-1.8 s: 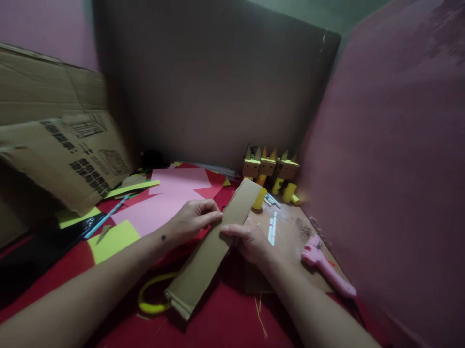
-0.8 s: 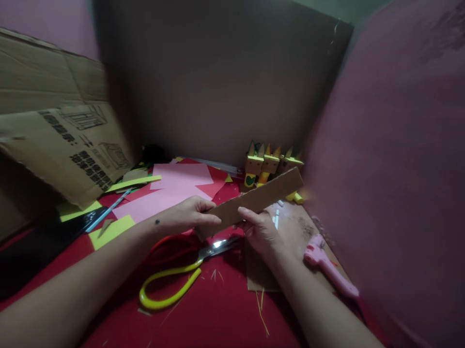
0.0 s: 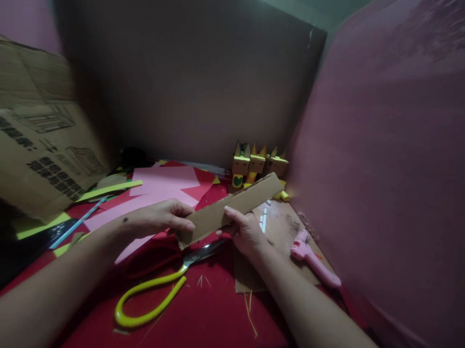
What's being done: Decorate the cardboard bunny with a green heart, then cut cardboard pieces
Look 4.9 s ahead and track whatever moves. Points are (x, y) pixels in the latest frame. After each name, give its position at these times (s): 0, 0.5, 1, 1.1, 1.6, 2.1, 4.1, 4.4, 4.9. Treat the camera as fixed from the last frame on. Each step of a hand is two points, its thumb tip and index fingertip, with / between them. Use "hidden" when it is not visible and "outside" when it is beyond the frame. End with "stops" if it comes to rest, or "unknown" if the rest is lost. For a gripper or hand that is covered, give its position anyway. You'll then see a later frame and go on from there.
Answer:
brown cardboard strip: (228, 210) (215, 212) (211, 206) (207, 200) (207, 194) (194, 228) (197, 217) (197, 219) (199, 214)
left hand: (196, 231)/(193, 234) (176, 232)/(170, 236) (179, 206)/(166, 216) (174, 191)/(165, 198) (166, 187)/(165, 188) (157, 177)/(155, 185) (189, 203)/(181, 209) (193, 206)/(194, 206) (196, 206)/(196, 211)

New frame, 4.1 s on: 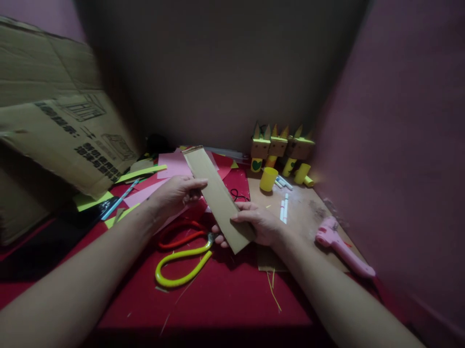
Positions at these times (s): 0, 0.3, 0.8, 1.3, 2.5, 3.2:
brown cardboard strip: (218, 197) (218, 199) (220, 195) (240, 174) hidden (224, 207)
red and yellow scissors: (199, 246) (199, 246) (199, 246) (202, 245) (173, 228) (173, 228)
light blue pencil: (120, 199) (120, 199) (120, 199) (120, 199) (120, 199) (96, 154)
left hand: (210, 184)/(202, 189) (213, 187)/(214, 187) (216, 187)/(216, 192) (204, 255)/(204, 247) (142, 200)/(145, 203) (123, 177)/(122, 180)
right hand: (231, 221)/(219, 211) (232, 230)/(215, 216) (234, 221)/(222, 208) (249, 192)/(246, 185) unknown

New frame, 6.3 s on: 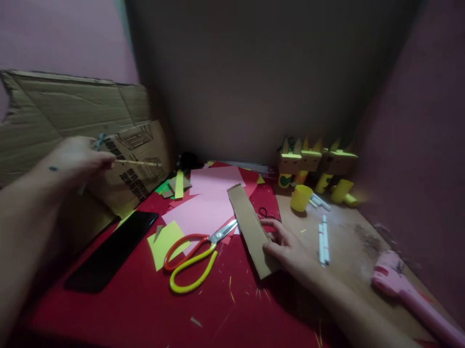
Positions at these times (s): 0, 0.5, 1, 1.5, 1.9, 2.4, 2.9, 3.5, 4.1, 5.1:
brown cardboard strip: (253, 230) (251, 230) (249, 230) (251, 232) (254, 240) (254, 240) (259, 235) (269, 237) (268, 239) (269, 244)
light blue pencil: (93, 159) (110, 167) (127, 174) (145, 182) (199, 262) (220, 263) (241, 238) (248, 242) (239, 250) (251, 257)
yellow pencil with eraser: (132, 162) (153, 162) (173, 162) (194, 162) (251, 249) (291, 283) (305, 281) (290, 277) (304, 301) (311, 326)
printed cardboard sheet: (131, 164) (141, 173) (152, 183) (166, 196) stops
right hand: (264, 246)/(257, 224) (263, 247)/(257, 225) (261, 246)/(257, 224) (264, 250)/(259, 231) (289, 256)/(282, 257) (282, 251)/(278, 248) (292, 253)/(288, 243) (293, 258)/(285, 240) (282, 265)/(275, 257) (291, 285)/(279, 269)

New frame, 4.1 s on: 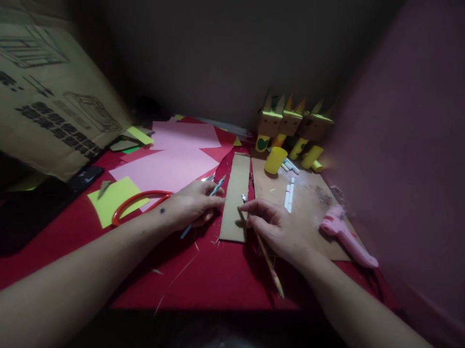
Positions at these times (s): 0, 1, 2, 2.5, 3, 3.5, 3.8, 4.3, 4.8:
light blue pencil: (203, 206) (217, 213) (216, 215) (216, 216) (215, 218) (213, 220) stops
yellow pencil with eraser: (262, 246) (266, 263) (283, 289) (268, 281) (262, 255) (267, 257) (270, 278) (265, 267) (265, 266)
left hand: (227, 202)/(225, 199) (231, 222)/(232, 212) (234, 223)/(234, 212) (232, 222)/(234, 210) stops
right hand: (247, 218)/(241, 212) (253, 234)/(243, 221) (260, 238)/(253, 224) (253, 234)/(250, 224) (252, 236)/(247, 232) (251, 224)/(246, 223) (256, 229)/(250, 228) (253, 231)/(247, 227) (251, 230)/(247, 231)

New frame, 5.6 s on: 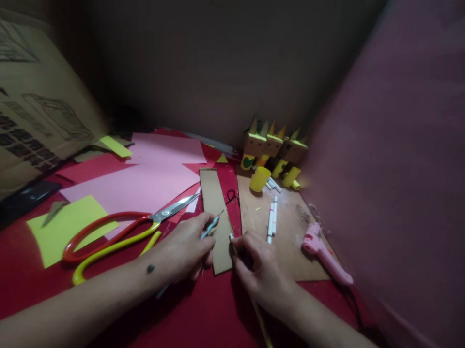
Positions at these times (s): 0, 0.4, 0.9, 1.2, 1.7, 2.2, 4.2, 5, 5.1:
light blue pencil: (195, 248) (195, 246) (195, 246) (194, 246) (197, 247) (196, 249) (195, 247) (194, 238) (190, 247)
yellow pencil with eraser: (250, 291) (246, 285) (247, 290) (248, 287) (251, 299) (250, 295) (252, 296) stops
left hand: (213, 243)/(219, 231) (212, 242)/(220, 229) (214, 242)/(220, 231) (216, 242)/(221, 230) (215, 247)/(219, 232) (216, 247)/(219, 234) (225, 239)/(222, 233) (222, 216)/(216, 226) (223, 217)/(222, 206)
right hand: (238, 254)/(232, 255) (236, 260)/(226, 251) (236, 255)/(226, 251) (236, 255)/(225, 251) (237, 257)/(228, 250) (241, 264)/(230, 248) (242, 255)/(230, 250) (239, 256)/(228, 250) (239, 257)/(228, 251)

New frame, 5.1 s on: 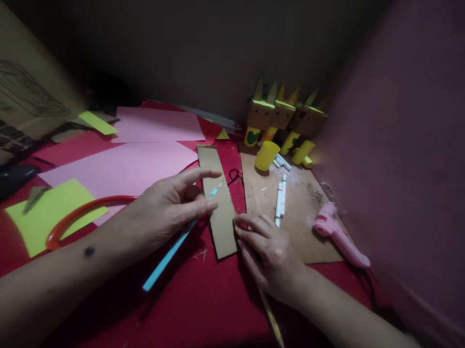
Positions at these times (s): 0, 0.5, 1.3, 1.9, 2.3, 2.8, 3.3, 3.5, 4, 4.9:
light blue pencil: (185, 235) (167, 185) (200, 179) (203, 183) (197, 173) (208, 190) stops
yellow pencil with eraser: (259, 286) (260, 287) (255, 273) stops
left hand: (221, 200)/(221, 188) (219, 188)/(223, 174) (232, 197)/(229, 209) (235, 202)/(233, 214) (230, 190)/(228, 200) (232, 208)/(234, 217) (234, 209)/(234, 218) (234, 210)/(234, 219) (235, 210)/(234, 219) (233, 210)/(230, 220)

